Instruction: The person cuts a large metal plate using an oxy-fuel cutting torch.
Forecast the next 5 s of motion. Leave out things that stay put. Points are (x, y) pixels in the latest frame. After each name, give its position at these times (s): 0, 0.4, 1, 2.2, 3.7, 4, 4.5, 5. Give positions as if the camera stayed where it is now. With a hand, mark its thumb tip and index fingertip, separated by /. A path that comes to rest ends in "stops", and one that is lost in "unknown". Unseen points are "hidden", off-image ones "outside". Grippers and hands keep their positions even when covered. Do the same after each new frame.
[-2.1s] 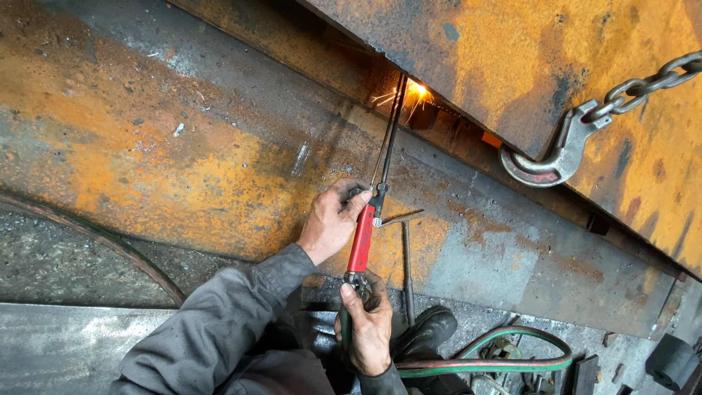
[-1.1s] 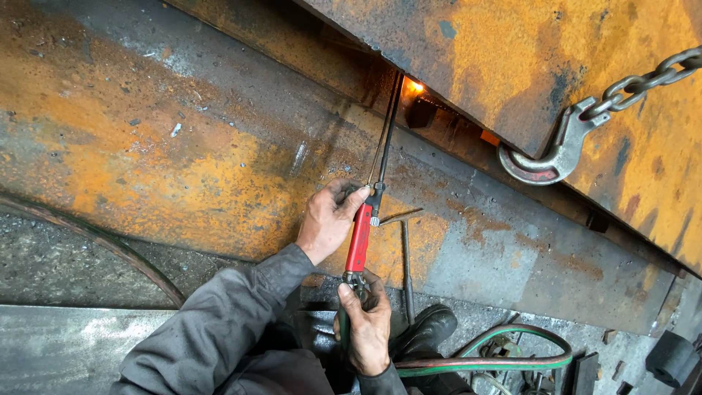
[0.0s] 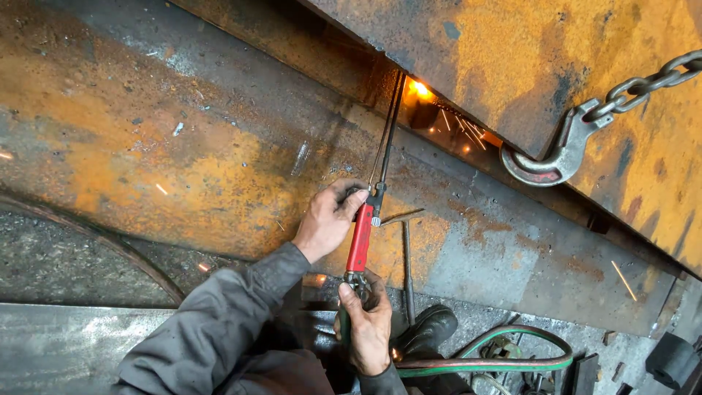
red-handled oxy-fuel cutting torch: (365, 215) (365, 216) (364, 217) (362, 219) (358, 223) stops
left hand: (363, 194)/(364, 189) (363, 196)/(363, 194) (363, 196)/(362, 196) (360, 197)/(359, 196) (355, 203)/(353, 199) stops
right hand: (344, 287)/(355, 270) (342, 288)/(355, 271) (342, 291)/(355, 272) (339, 293)/(353, 274) (333, 297)/(348, 278) stops

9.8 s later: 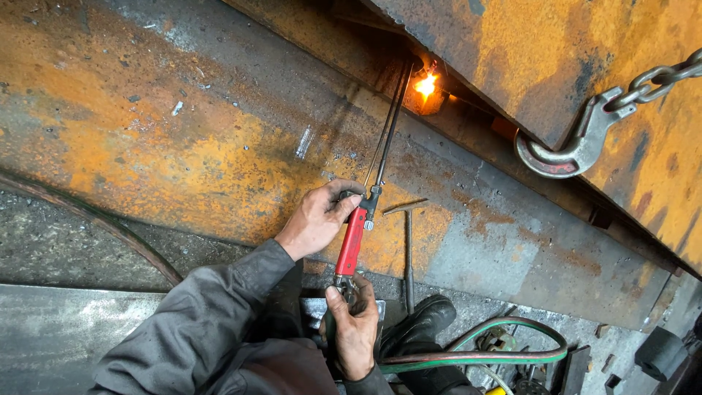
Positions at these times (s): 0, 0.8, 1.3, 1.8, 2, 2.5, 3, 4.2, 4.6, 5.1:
red-handled oxy-fuel cutting torch: (359, 217) (358, 216) (357, 215) (358, 214) (359, 212) (406, 202) (441, 209) (435, 200) (433, 202) (432, 205)
left hand: (354, 199)/(359, 192) (356, 197)/(355, 193) (356, 196)/(355, 192) (356, 195)/(353, 192) (357, 193)/(354, 189) (406, 187)/(403, 166) (475, 195)/(471, 159) (467, 185)/(459, 164) (468, 190)/(458, 164) (466, 192)/(458, 169)
right hand: (330, 291)/(344, 274) (329, 291)/(345, 272) (329, 291)/(344, 273) (331, 289)/(346, 271) (333, 288)/(349, 269) (371, 274)/(392, 254) (416, 274)/(409, 256) (417, 267)/(405, 259) (416, 268)/(404, 260) (414, 272)/(399, 265)

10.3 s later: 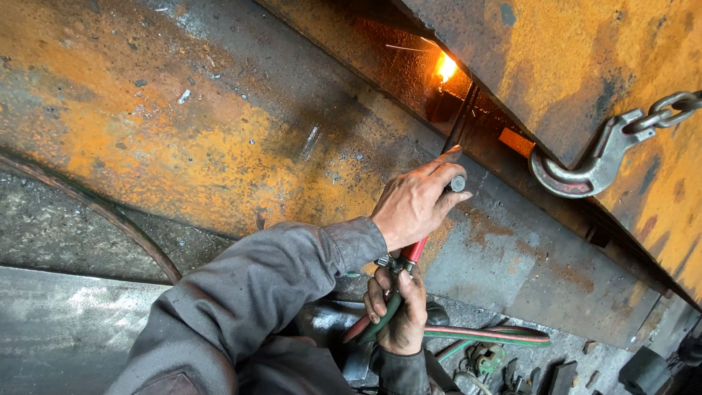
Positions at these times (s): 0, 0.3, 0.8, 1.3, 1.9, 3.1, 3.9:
red-handled oxy-fuel cutting torch: (433, 207) (433, 210) (427, 223) (424, 226) (404, 224) (382, 202) (383, 202)
left hand: (466, 197)/(458, 178) (466, 200)/(456, 181) (463, 212)/(453, 192) (455, 217)/(450, 194) (433, 213)/(428, 194) (381, 182)/(384, 177) (382, 187)/(389, 177)
right hand: (408, 274)/(394, 270) (407, 277)/(393, 272) (403, 291)/(390, 285) (398, 294)/(389, 282) (374, 292)/(377, 268) (353, 268)/(373, 253) (353, 270)/(369, 256)

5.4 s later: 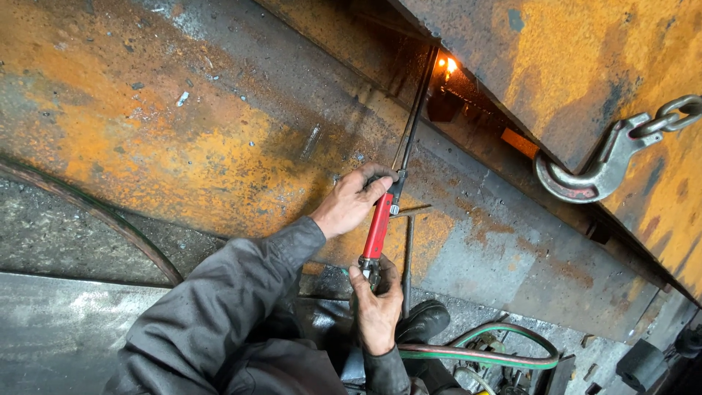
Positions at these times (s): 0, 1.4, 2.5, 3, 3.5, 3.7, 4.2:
left hand: (386, 183)/(390, 181) (385, 176)/(383, 179) (383, 175)/(383, 177) (381, 176)/(381, 177) (381, 175)/(380, 176) stops

